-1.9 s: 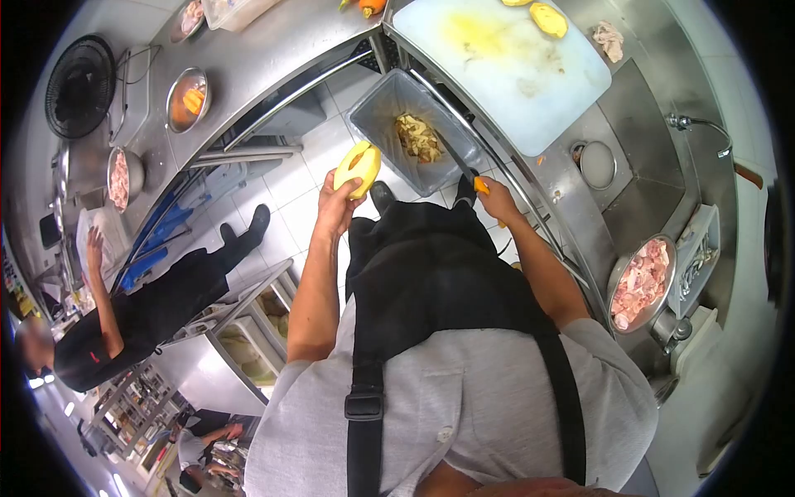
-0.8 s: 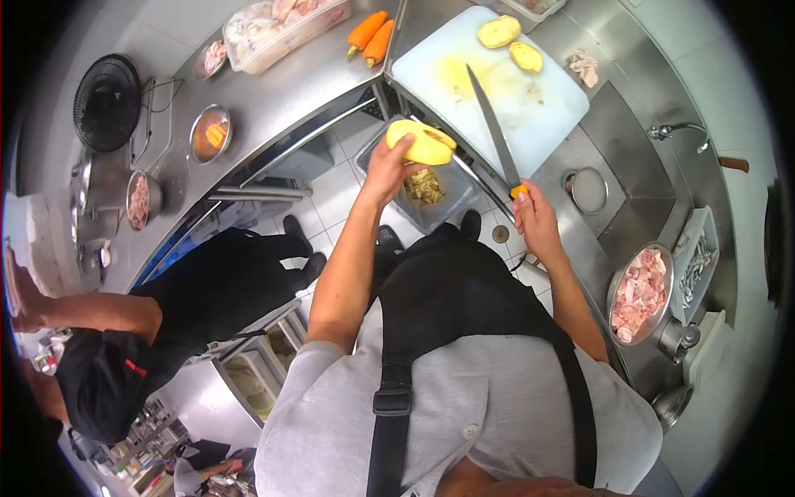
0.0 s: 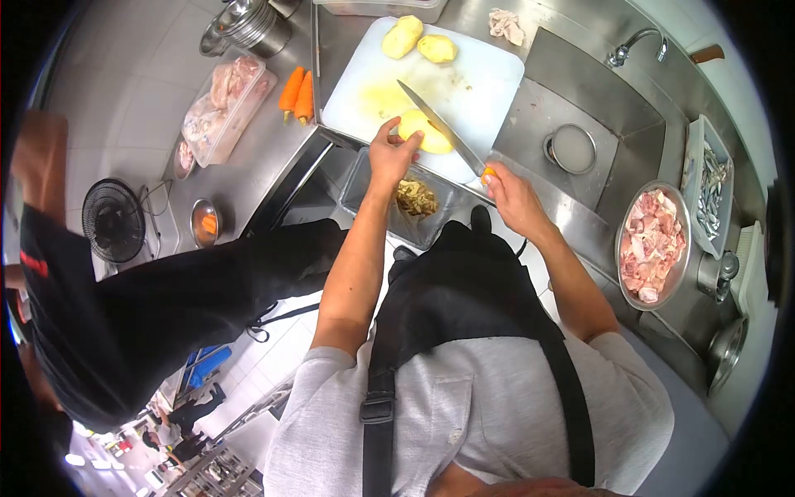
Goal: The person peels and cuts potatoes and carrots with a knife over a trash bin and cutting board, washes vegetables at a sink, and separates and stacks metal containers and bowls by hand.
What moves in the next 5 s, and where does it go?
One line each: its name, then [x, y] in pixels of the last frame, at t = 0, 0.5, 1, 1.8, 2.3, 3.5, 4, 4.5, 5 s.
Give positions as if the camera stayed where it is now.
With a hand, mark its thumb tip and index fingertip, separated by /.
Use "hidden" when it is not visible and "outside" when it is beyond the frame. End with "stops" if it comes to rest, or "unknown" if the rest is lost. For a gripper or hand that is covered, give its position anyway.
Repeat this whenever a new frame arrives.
large knife with orange handle: [452, 137] [449, 138] [441, 137] [462, 138] [455, 137] [510, 135] [522, 148] [520, 158] [485, 140]
large peeled potato: [426, 132] [428, 134] [429, 134] [427, 133] [425, 134] [437, 135] [433, 129] [414, 79] [414, 79]
thin potato sliver: hidden hidden hidden hidden hidden [454, 126] [411, 133] [368, 179] hidden
left hand: [421, 135]/[402, 121] [425, 132]/[401, 123] [429, 131]/[401, 122] [428, 129]/[403, 119] [428, 129]/[403, 120] [442, 130]/[441, 114] [417, 134]/[426, 138] [374, 181]/[376, 183] [309, 163]/[304, 161]
right hand: [490, 177]/[488, 169] [482, 176]/[490, 177] [464, 176]/[476, 177] [481, 164]/[491, 168] [467, 155]/[476, 162] [513, 152]/[511, 159] [525, 174]/[523, 182] [522, 185]/[523, 195] [509, 192]/[509, 163]

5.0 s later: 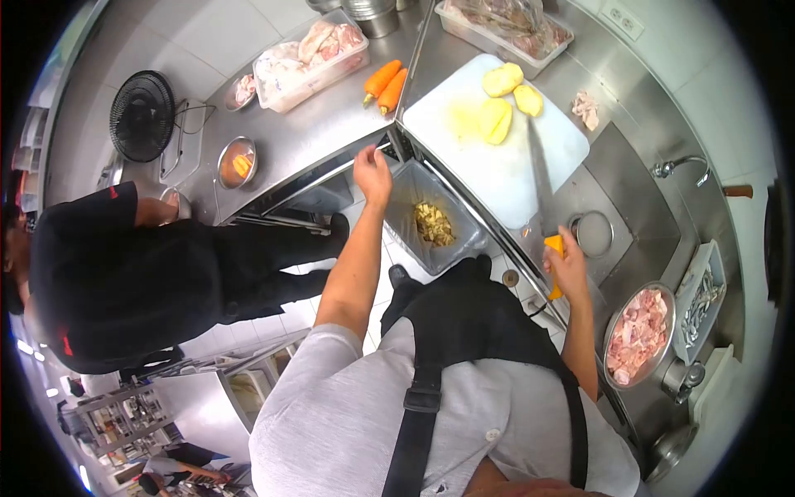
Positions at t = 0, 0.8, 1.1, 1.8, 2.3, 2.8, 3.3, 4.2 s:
large knife with orange handle: [544, 199] [508, 166] [512, 161] [501, 165] [506, 165] [496, 166] [530, 145] [560, 161]
long tapered carrot: [393, 91] [438, 135] [467, 159] [472, 159] [460, 162] [460, 163] [452, 110] [464, 111]
left hand: [379, 151]/[373, 147] [429, 146]/[423, 140] [461, 174]/[451, 151] [470, 174]/[462, 150] [459, 170]/[450, 158] [457, 168]/[450, 157] [449, 123]/[437, 111] [423, 148]/[411, 142]
right hand: [548, 249]/[555, 225] [525, 207]/[526, 193] [530, 202]/[530, 188] [512, 197]/[523, 192] [518, 205]/[528, 205] [509, 211]/[519, 207] [530, 185]/[541, 184] [549, 187]/[561, 186]

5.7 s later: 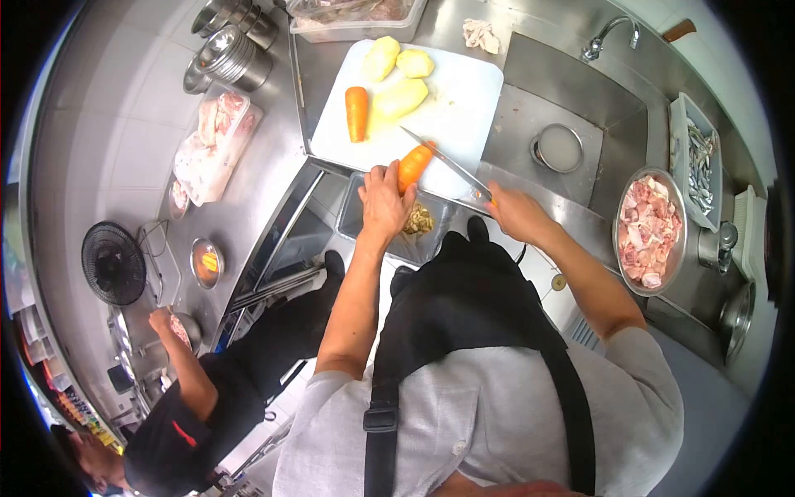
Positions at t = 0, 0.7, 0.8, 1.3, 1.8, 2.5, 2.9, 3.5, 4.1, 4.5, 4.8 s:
large knife with orange handle: [455, 166] [460, 173] [457, 176] [448, 178] [440, 174] [468, 105] [463, 102] [467, 99] [456, 119] [354, 222] [353, 259]
long tapered carrot: [356, 113] [356, 113] [356, 113] [356, 113] [356, 113] [356, 113] [356, 113] [359, 121] [351, 141] [351, 230] [346, 234]
thick carrot: [414, 166] [399, 170] [399, 171] [396, 170] [379, 161] [336, 113] stops
small carrot end pieces: hidden [438, 140] [438, 140] [438, 140] [438, 140] [422, 153] hidden hidden hidden hidden hidden
left hand: [412, 190]/[397, 163] [406, 180]/[387, 166] [406, 180]/[388, 167] [402, 180]/[385, 168] [385, 171]/[368, 157] [438, 151]/[434, 142] [350, 165]/[339, 160] [371, 101]/[353, 91] [368, 150]/[343, 134] [337, 230]/[359, 226] [329, 233]/[347, 225]
right hand: [491, 208]/[498, 199] [487, 209]/[493, 198] [485, 212]/[492, 202] [485, 215]/[492, 205] [468, 203]/[474, 192] [468, 145]/[476, 119] [467, 143]/[475, 118] [469, 143]/[476, 118] [466, 157]/[471, 136] [394, 240]/[389, 222] [388, 264]/[377, 245]

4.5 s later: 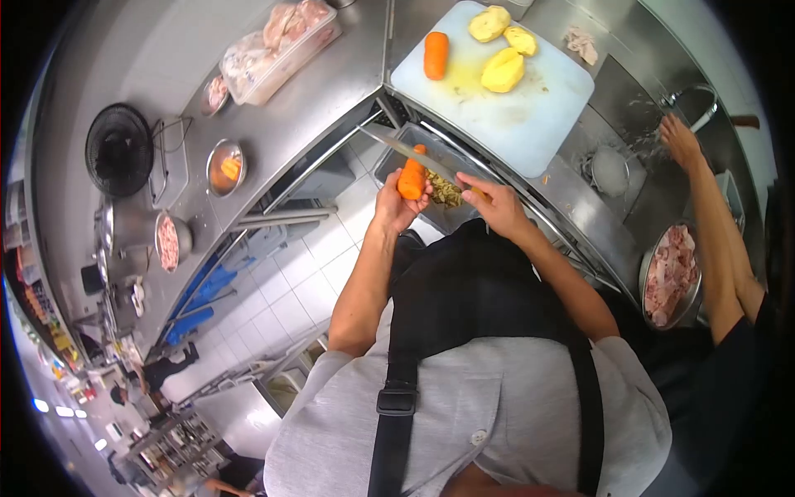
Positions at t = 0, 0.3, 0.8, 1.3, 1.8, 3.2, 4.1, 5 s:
large knife with orange handle: [429, 163] [415, 201] [413, 198] [404, 182] [405, 163] [413, 198] [408, 198] [412, 178]
long tapered carrot: [412, 173] [402, 176] [400, 177] [406, 181] [419, 189] [397, 187] [400, 193] [419, 212]
left hand: [397, 168]/[422, 171] [385, 169]/[404, 168] [386, 173]/[402, 170] [393, 177]/[411, 178] [403, 183]/[422, 184] [385, 184]/[398, 181] [386, 190]/[402, 187] [407, 209]/[426, 212]
right hand: [467, 195]/[464, 175] [453, 217]/[445, 194] [453, 214]/[447, 194] [440, 199]/[435, 184] [440, 185]/[439, 175] [452, 212]/[446, 199] [449, 213]/[442, 202] [431, 191]/[432, 191]

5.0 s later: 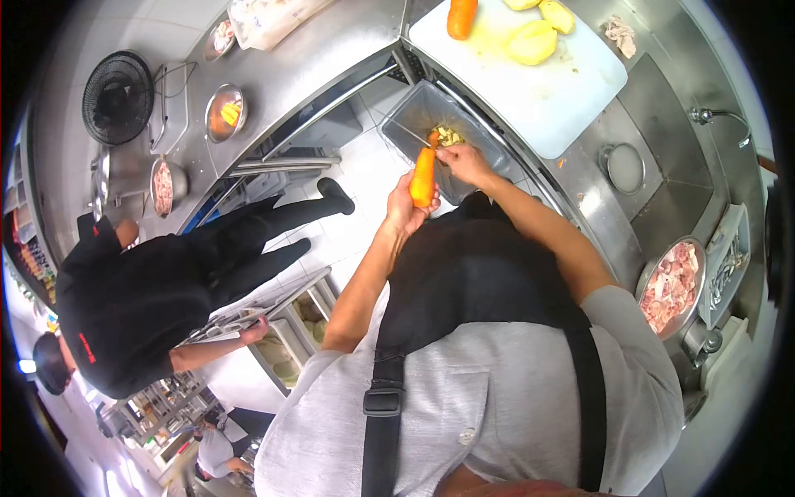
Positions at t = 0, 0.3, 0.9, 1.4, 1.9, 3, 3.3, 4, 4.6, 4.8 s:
large knife with orange handle: [420, 139] [414, 153] [411, 169] [408, 160] [411, 165] [409, 168] [412, 171] [409, 159] [418, 141] [405, 162]
long tapered carrot: [424, 175] [403, 163] [393, 152] [399, 156] [398, 154] [397, 155] [396, 153] [404, 159] [407, 169] [398, 158]
left hand: [411, 171]/[431, 176] [388, 157]/[405, 157] [378, 148]/[394, 145] [388, 148]/[404, 148] [385, 150]/[401, 148] [383, 150]/[398, 147] [382, 149]/[398, 145] [391, 155]/[409, 155] [392, 162]/[414, 164] [383, 153]/[401, 150]
right hand: [438, 155]/[440, 155] [440, 168]/[440, 162] [452, 188]/[445, 170] [442, 180]/[437, 164] [454, 185]/[449, 171] [453, 188]/[446, 171] [453, 190]/[446, 172] [449, 180]/[446, 166] [443, 161]/[445, 155] [445, 181]/[441, 168]

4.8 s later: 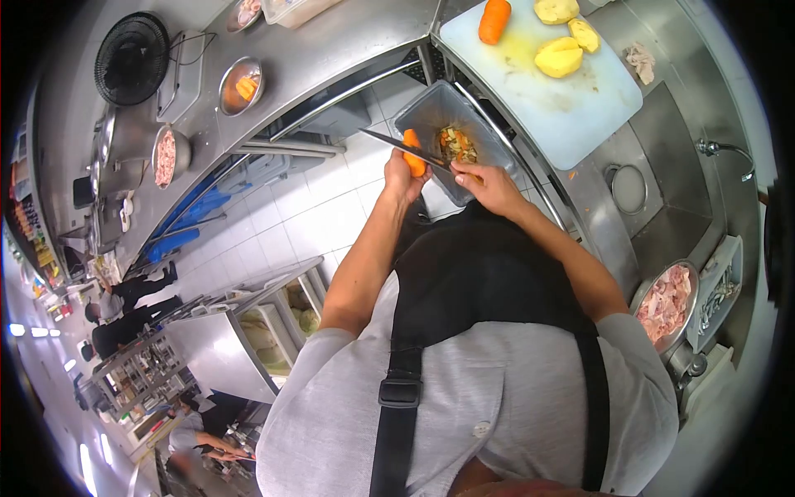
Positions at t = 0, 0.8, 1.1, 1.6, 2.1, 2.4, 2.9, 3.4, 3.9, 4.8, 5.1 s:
large knife with orange handle: [422, 155] [424, 161] [423, 161] [418, 160] [432, 137] [431, 137] [413, 156] [417, 159] [422, 155] [423, 157] [419, 129]
long tapered carrot: [414, 152] [409, 145] [415, 148] [410, 150] [433, 171] [419, 157] [407, 139] [401, 134] [401, 132] [407, 139] [426, 155]
left hand: [399, 144]/[417, 144] [396, 141]/[413, 139] [402, 143]/[419, 143] [397, 144]/[412, 143] [420, 163]/[439, 169] [406, 149]/[426, 152] [391, 133]/[402, 130] [386, 132]/[404, 128] [387, 129]/[401, 125] [393, 136]/[409, 133] [412, 143]/[431, 146]
right hand: [461, 178]/[457, 166] [461, 181]/[457, 165] [463, 182]/[457, 166] [454, 177]/[450, 164] [444, 146]/[445, 144] [453, 152]/[451, 148] [461, 181]/[456, 163] [463, 182]/[457, 161] [466, 181]/[461, 159] [466, 180]/[462, 162] [461, 157]/[459, 144]

